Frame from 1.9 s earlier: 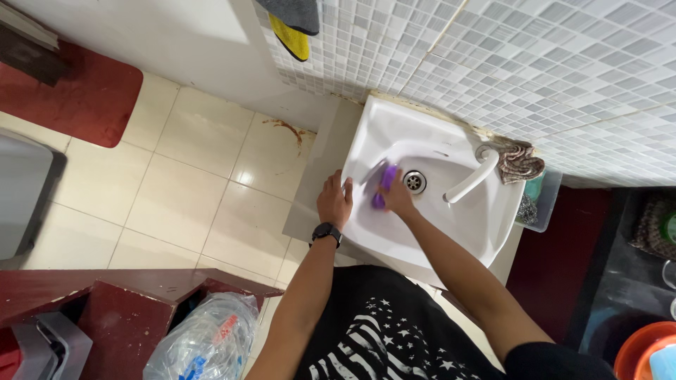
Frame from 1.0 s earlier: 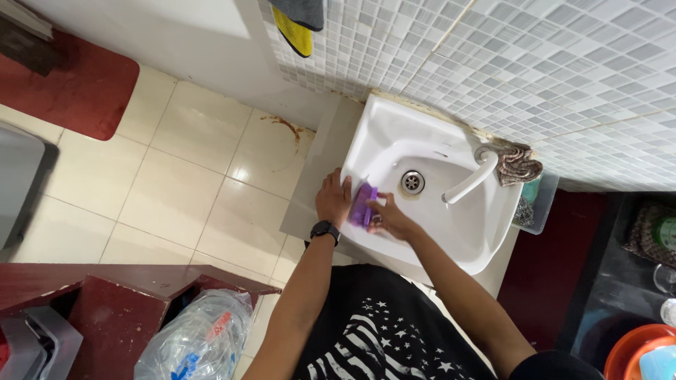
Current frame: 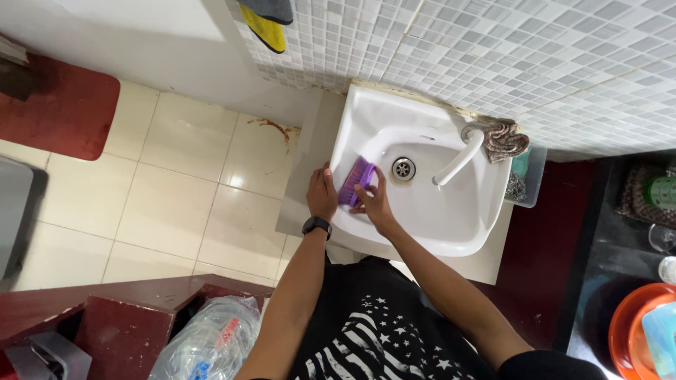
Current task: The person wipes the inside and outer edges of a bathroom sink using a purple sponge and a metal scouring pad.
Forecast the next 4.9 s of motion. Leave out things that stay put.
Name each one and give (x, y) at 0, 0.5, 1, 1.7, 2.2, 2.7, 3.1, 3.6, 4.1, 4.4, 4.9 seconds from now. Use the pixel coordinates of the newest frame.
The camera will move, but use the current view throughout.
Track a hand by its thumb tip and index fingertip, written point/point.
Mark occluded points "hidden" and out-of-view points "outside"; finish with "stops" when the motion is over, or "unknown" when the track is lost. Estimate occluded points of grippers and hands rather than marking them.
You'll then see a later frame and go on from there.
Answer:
purple scrub brush: (357, 183) (354, 185) (350, 195) (362, 198) (363, 196) (362, 196) (410, 197) (427, 197) (400, 195) (385, 193) (431, 184)
right hand: (357, 185)/(379, 166) (352, 190)/(375, 164) (357, 193)/(368, 182) (369, 208)/(359, 185) (368, 206)/(360, 186) (365, 205)/(354, 191) (407, 206)/(405, 186) (429, 205)/(416, 186) (403, 203)/(399, 186) (387, 202)/(383, 182) (426, 193)/(430, 180)

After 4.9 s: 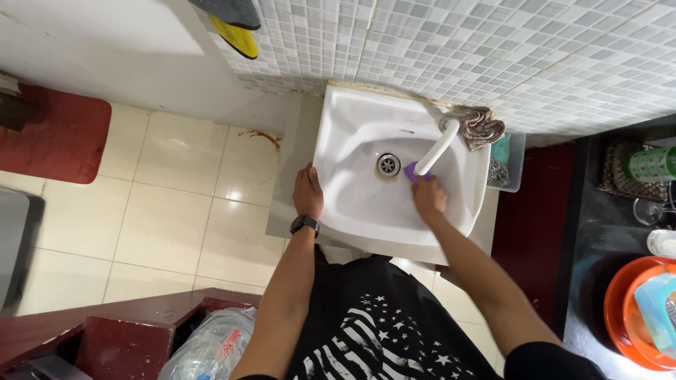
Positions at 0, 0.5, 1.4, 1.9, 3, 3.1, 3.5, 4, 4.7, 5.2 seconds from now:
purple scrub brush: (417, 175) (418, 176) (363, 187) (367, 169) (364, 166) (359, 180) (365, 179) (376, 169) (365, 180) (360, 180)
right hand: (414, 185)/(417, 171) (415, 187)/(412, 168) (373, 197)/(367, 174) (366, 182)/(366, 159) (362, 175)/(366, 150) (361, 193)/(359, 167) (365, 190)/(363, 166) (373, 179)/(374, 153) (366, 191)/(362, 166) (358, 188)/(361, 163)

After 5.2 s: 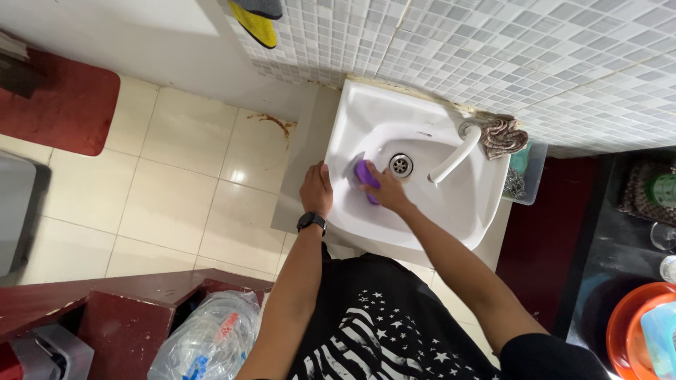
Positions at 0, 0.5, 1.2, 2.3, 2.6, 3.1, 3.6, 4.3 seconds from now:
purple scrub brush: (368, 179) (367, 179) (403, 167) (415, 185) (393, 183) (403, 164) (407, 166) (382, 190)
right hand: (365, 187)/(371, 161) (363, 187)/(369, 164) (396, 179)/(405, 155) (410, 187)/(414, 165) (392, 193)/(397, 167) (397, 174)/(407, 150) (401, 174)/(412, 153) (384, 202)/(379, 178)

